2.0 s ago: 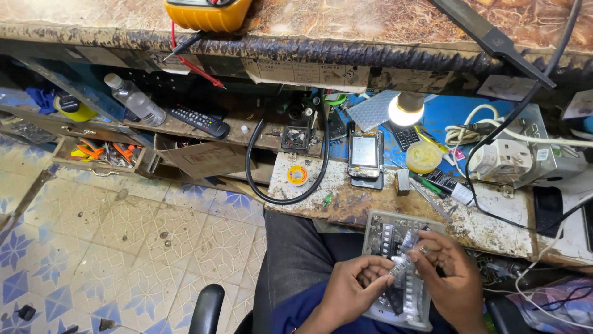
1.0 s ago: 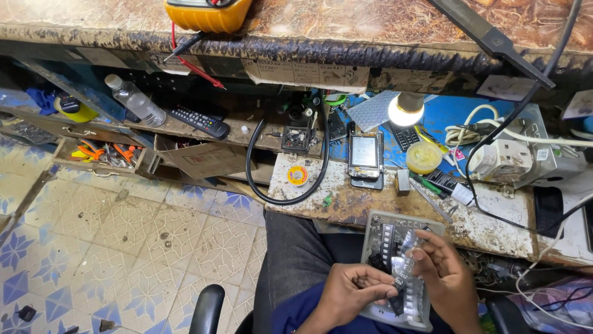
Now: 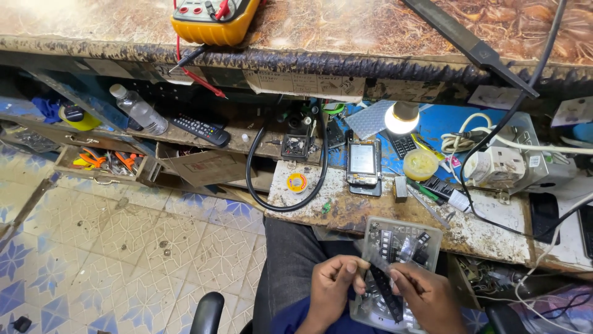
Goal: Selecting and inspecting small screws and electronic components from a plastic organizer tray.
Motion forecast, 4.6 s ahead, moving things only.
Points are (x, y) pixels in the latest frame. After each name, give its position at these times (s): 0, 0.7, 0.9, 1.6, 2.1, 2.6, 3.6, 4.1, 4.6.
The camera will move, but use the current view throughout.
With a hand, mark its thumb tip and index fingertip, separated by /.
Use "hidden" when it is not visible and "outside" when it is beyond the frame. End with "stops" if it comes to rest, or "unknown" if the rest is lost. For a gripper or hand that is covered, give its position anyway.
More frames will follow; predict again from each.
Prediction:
dark component tape strip: (382, 286) (370, 277) (363, 277) (364, 281) (364, 279) (360, 282) (368, 284) hidden hidden
left hand: (356, 261)/(366, 267) (347, 253)/(368, 263) (346, 254)/(363, 252) (352, 260)/(361, 253) (352, 259)/(361, 252) (340, 252)/(357, 267) (362, 270)/(375, 266) outside (403, 303)/(407, 310)
right hand: (394, 275)/(389, 268) (384, 288)/(375, 285) (378, 295)/(369, 291) (373, 299)/(365, 295) (375, 295)/(367, 291) (374, 298)/(367, 295) (370, 298)/(366, 296) (393, 282)/(394, 287) (396, 281)/(402, 281)

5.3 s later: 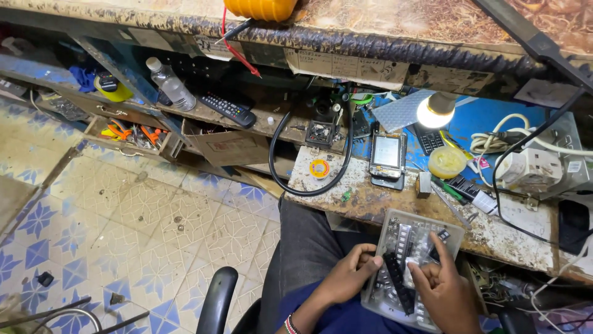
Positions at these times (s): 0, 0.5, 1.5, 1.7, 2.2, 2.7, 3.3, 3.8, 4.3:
clear plastic parts tray: (413, 269) (413, 270) (393, 271) (392, 270) (391, 275) (362, 266) (325, 232) (342, 241) (330, 233)
left hand: (380, 257)/(378, 249) (392, 274)/(389, 258) (358, 249)/(376, 249) (358, 254)/(367, 263) (357, 272)/(379, 258) (332, 277)/(350, 258) (317, 263)/(327, 243) (325, 279)/(330, 262) (322, 266)/(298, 262)
right hand: (411, 265)/(437, 231) (416, 266)/(438, 231) (423, 260)/(427, 240) (423, 260)/(428, 241) (421, 261)/(419, 244) (392, 251)/(383, 233) (337, 253)/(337, 235) (353, 243)/(358, 228) (358, 245)/(363, 241)

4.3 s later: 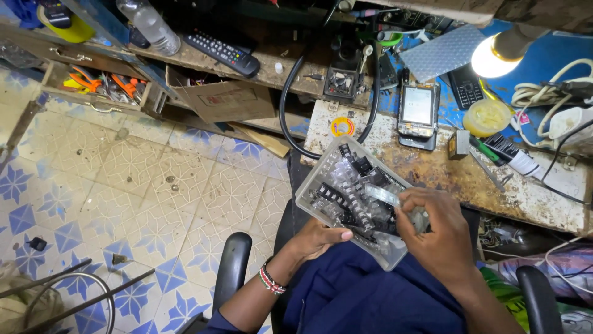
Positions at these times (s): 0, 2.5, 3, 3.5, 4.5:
clear plastic parts tray: (363, 202) (478, 250) stops
clear component tape strip: (384, 196) (421, 225) hidden hidden hidden
left hand: (352, 236)/(323, 231) (421, 220)/(431, 229) (442, 239)/(450, 225) (448, 248)/(460, 234) (449, 245)/(451, 273)

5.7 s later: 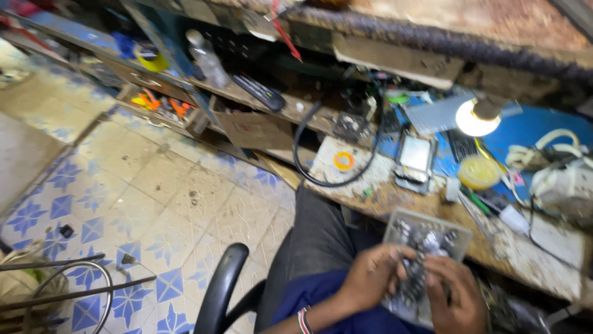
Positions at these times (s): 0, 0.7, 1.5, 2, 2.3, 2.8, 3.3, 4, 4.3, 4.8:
clear component tape strip: (412, 271) (395, 247) (411, 263) (414, 258) (410, 262) (404, 267) (410, 262) (418, 256) (415, 259) (418, 277)
left hand: (397, 251)/(414, 256) (391, 243)/(407, 237) (403, 281)/(414, 251) (411, 271)/(417, 248) (416, 266)/(426, 248) (404, 255)/(415, 242) (405, 284)/(421, 253) (415, 266)/(425, 244) (417, 261)/(424, 245) (418, 274)/(427, 264)
right hand: (430, 277)/(426, 265) (414, 263)/(400, 262) (416, 271)/(406, 264) (410, 267)/(407, 264) (412, 268)/(412, 265) (417, 266)/(408, 262) (418, 274)/(411, 253) (415, 273)/(410, 253) (406, 270)/(401, 264) (428, 263)/(416, 273)

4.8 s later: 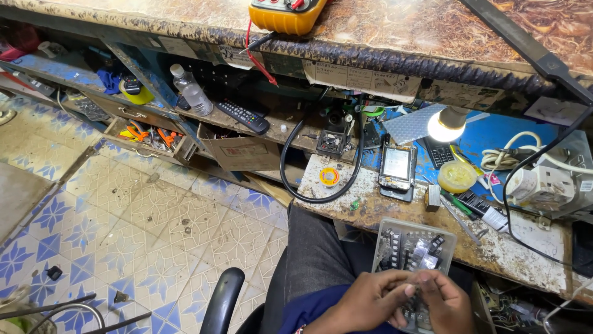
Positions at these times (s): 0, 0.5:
left hand: (411, 287)/(420, 276) (382, 279)/(380, 266)
right hand: (422, 275)/(412, 286) (448, 264)/(454, 256)

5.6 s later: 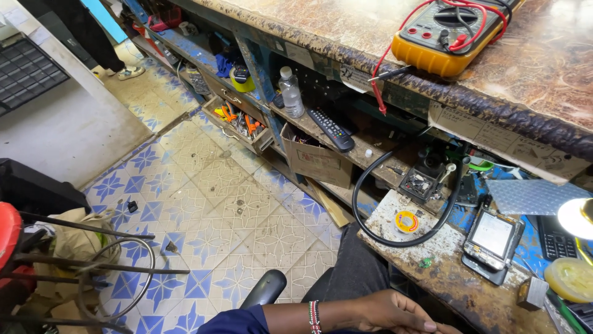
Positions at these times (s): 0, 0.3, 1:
left hand: (428, 322)/(432, 325) (428, 325)/(432, 330) outside

